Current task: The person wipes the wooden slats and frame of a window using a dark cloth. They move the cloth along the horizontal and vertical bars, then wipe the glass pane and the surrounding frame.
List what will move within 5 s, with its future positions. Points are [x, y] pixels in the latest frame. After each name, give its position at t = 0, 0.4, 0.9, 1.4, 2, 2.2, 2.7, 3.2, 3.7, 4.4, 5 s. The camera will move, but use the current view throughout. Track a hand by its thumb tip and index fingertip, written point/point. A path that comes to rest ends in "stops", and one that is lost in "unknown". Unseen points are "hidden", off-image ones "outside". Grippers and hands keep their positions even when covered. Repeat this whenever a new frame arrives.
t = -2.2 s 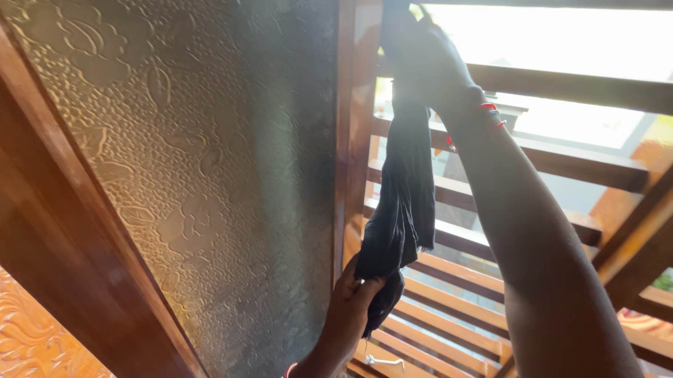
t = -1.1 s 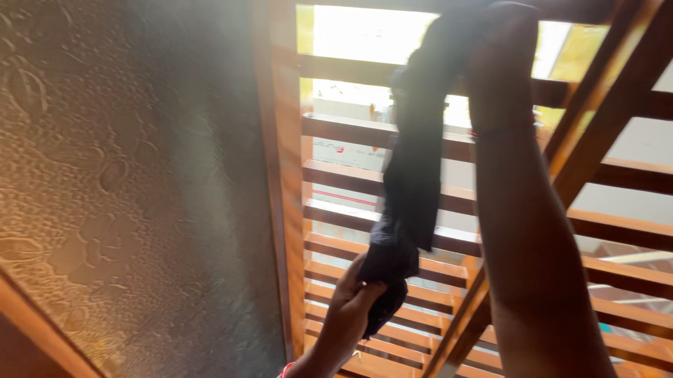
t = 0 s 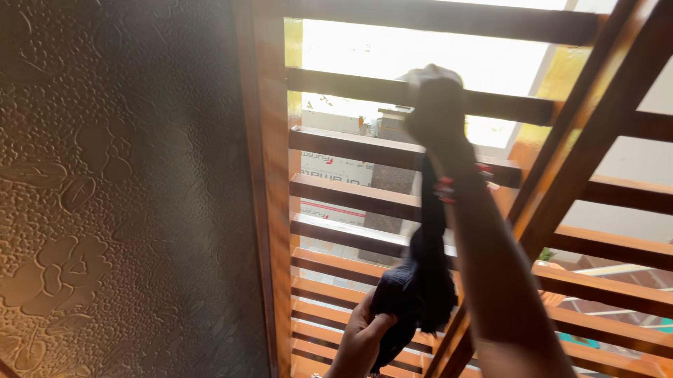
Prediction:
dark navy cloth: [426, 247] [348, 221] [355, 242] [355, 245] [485, 307] [488, 319] [455, 318] [323, 282] [310, 303] outside outside
left hand: [391, 316]/[398, 290] [348, 300]/[347, 273] [343, 306]/[345, 280] [355, 319]/[356, 296] [478, 361]/[485, 336] [478, 365]/[485, 341] [420, 362]/[427, 337] [334, 347]/[338, 329] [305, 360]/[310, 341] [274, 360]/[281, 340] [143, 370]/[163, 351]
right hand: [418, 99]/[414, 94] [316, 70]/[319, 72] [314, 126]/[301, 103] [343, 128]/[325, 110] [503, 192]/[517, 202] [502, 202]/[493, 173] [461, 183]/[457, 161] [306, 153]/[302, 142] [280, 184]/[262, 165] [325, 372]/[305, 337] outside

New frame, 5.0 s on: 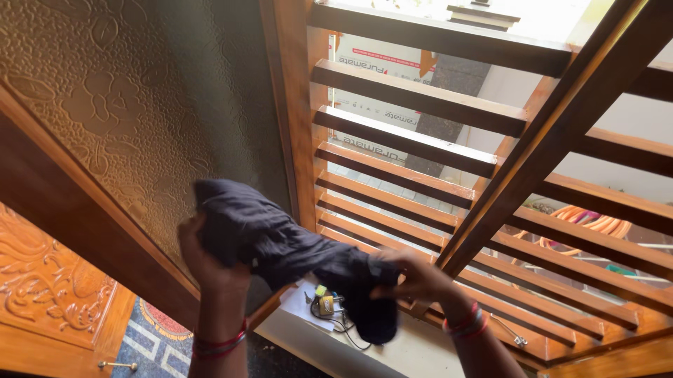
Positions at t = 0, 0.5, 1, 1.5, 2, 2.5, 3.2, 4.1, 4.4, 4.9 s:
dark navy cloth: [292, 250] [436, 185] [461, 141] [335, 130] [346, 152] [410, 167] [476, 203] [357, 180] [467, 200] [462, 199]
left hand: [209, 218]/[224, 207] [365, 252]/[370, 248] [420, 218]/[381, 167] [331, 228]/[307, 189] [340, 231]/[323, 199] [400, 245]/[390, 211] [437, 265]/[428, 228] [355, 252]/[345, 227] [410, 260]/[403, 232] [423, 258]/[419, 232]
right hand: [376, 298]/[371, 286] [517, 159]/[494, 135] [506, 94]/[502, 94] [349, 76]/[350, 61] [338, 93]/[349, 55] [437, 120]/[440, 110] [503, 171]/[516, 140] [357, 126]/[351, 100] [504, 149]/[520, 132] [481, 127]/[487, 122]

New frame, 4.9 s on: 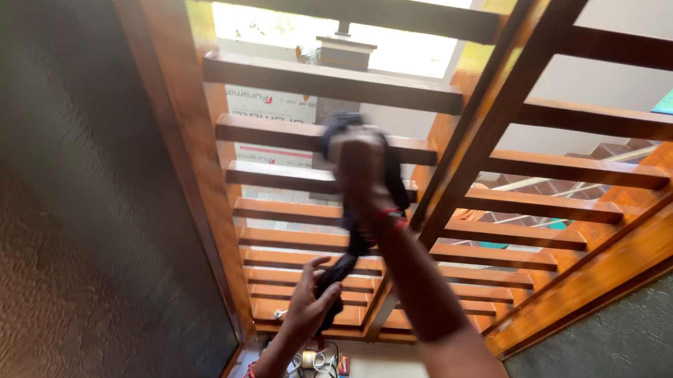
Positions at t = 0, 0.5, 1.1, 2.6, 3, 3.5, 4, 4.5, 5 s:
dark navy cloth: [355, 215] [372, 215] [400, 220] [251, 267] [241, 247] [250, 263] [246, 251] [236, 245] [268, 281]
left hand: [340, 285]/[330, 259] [358, 279]/[350, 256] [360, 280]/[353, 255] [258, 333]/[250, 320] [246, 332]/[238, 316] [260, 331]/[250, 316] [254, 339]/[244, 323] [252, 348]/[242, 332] [259, 343]/[253, 327]
right hand: [348, 146]/[352, 141] [386, 158]/[393, 159] [415, 152]/[420, 164] [221, 214]/[218, 191] [223, 186]/[216, 169] [239, 252]/[231, 235] [238, 228]/[236, 213] [218, 204]/[210, 185] [250, 240]/[249, 224]

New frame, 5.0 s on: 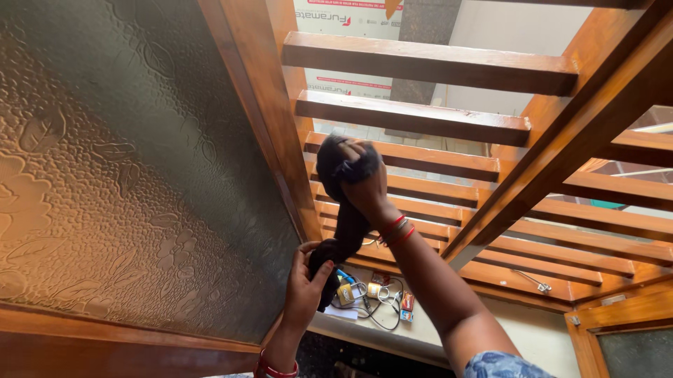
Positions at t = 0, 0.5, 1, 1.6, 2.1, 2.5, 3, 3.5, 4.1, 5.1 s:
dark navy cloth: [345, 205] [324, 192] [320, 208] [423, 216] [493, 225] [535, 261] [536, 200] [543, 206] [429, 277] [436, 377]
left hand: [330, 261]/[324, 245] [320, 264]/[312, 248] [336, 265]/[328, 248] [416, 257]/[410, 237] [474, 255]/[477, 230] [524, 252]/[532, 227] [529, 161]/[519, 143] [525, 192]/[535, 173] [403, 260]/[433, 225] [327, 334]/[337, 277]
right hand: [332, 158]/[334, 141] [315, 137]/[311, 127] [302, 165]/[307, 132] [427, 185]/[438, 163] [501, 219]/[510, 194] [527, 287]/[533, 244] [561, 324]/[554, 296] [554, 320]/[547, 303] [444, 308]/[435, 295] [472, 310]/[456, 300]

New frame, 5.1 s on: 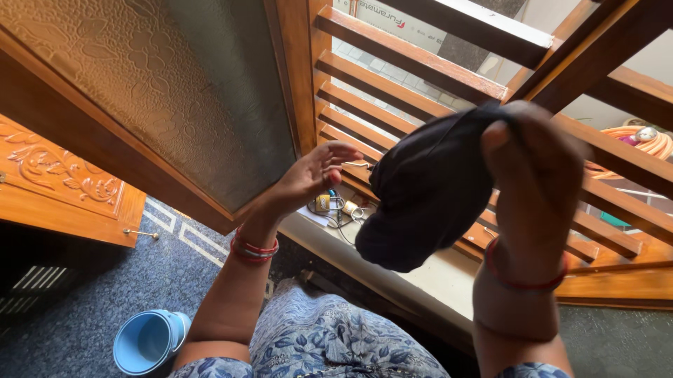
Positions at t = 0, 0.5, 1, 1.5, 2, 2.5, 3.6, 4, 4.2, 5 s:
dark navy cloth: [431, 189] [412, 184] [431, 147] [337, 173] [365, 173] [419, 207] [340, 165] [345, 170] [343, 176] [344, 180]
left hand: [334, 180]/[351, 152] [360, 233]/[368, 195] [380, 269]/[385, 268] [338, 218]/[336, 219] [357, 211]/[353, 205] [393, 235]/[380, 217] [336, 206]/[327, 199] [344, 202]/[335, 194] [343, 203]/[338, 197] [346, 205]/[340, 198]
right hand: [487, 130]/[473, 133] [461, 125]/[473, 124] [441, 126]/[468, 83] [343, 104]/[347, 82] [398, 117]/[392, 106] [478, 159]/[495, 146] [353, 98]/[361, 56] [351, 104]/[346, 66] [353, 119]/[354, 98] [354, 108]/[356, 88]

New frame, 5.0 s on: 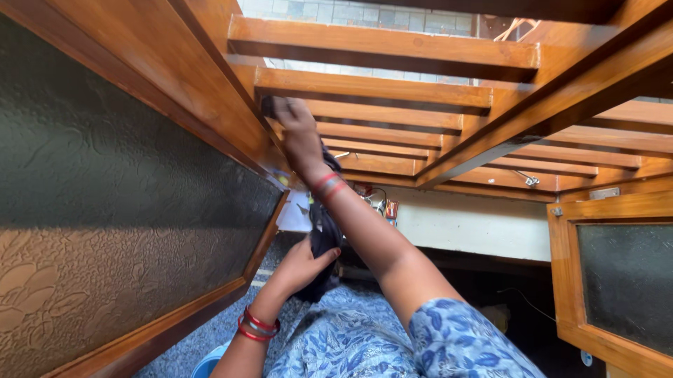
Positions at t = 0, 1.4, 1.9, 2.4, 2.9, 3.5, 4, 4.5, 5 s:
dark navy cloth: [322, 220] [443, 219] [492, 193] [501, 220] [551, 209] [470, 230] [416, 208] [387, 212] [310, 200]
left hand: [337, 253]/[328, 238] [416, 222]/[410, 211] [472, 133]/[470, 128] [507, 192]/[524, 152] [591, 145]/[609, 101] [443, 192]/[446, 177] [396, 258]/[403, 246] [379, 245]/[384, 229] [313, 247]/[317, 233]
right hand: [291, 124]/[279, 98] [483, 212]/[479, 185] [514, 236]/[527, 211] [512, 243]/[520, 222] [566, 252]/[582, 234] [502, 244]/[508, 230] [459, 178]/[454, 168] [408, 136]/[425, 124] [292, 133]/[283, 111]

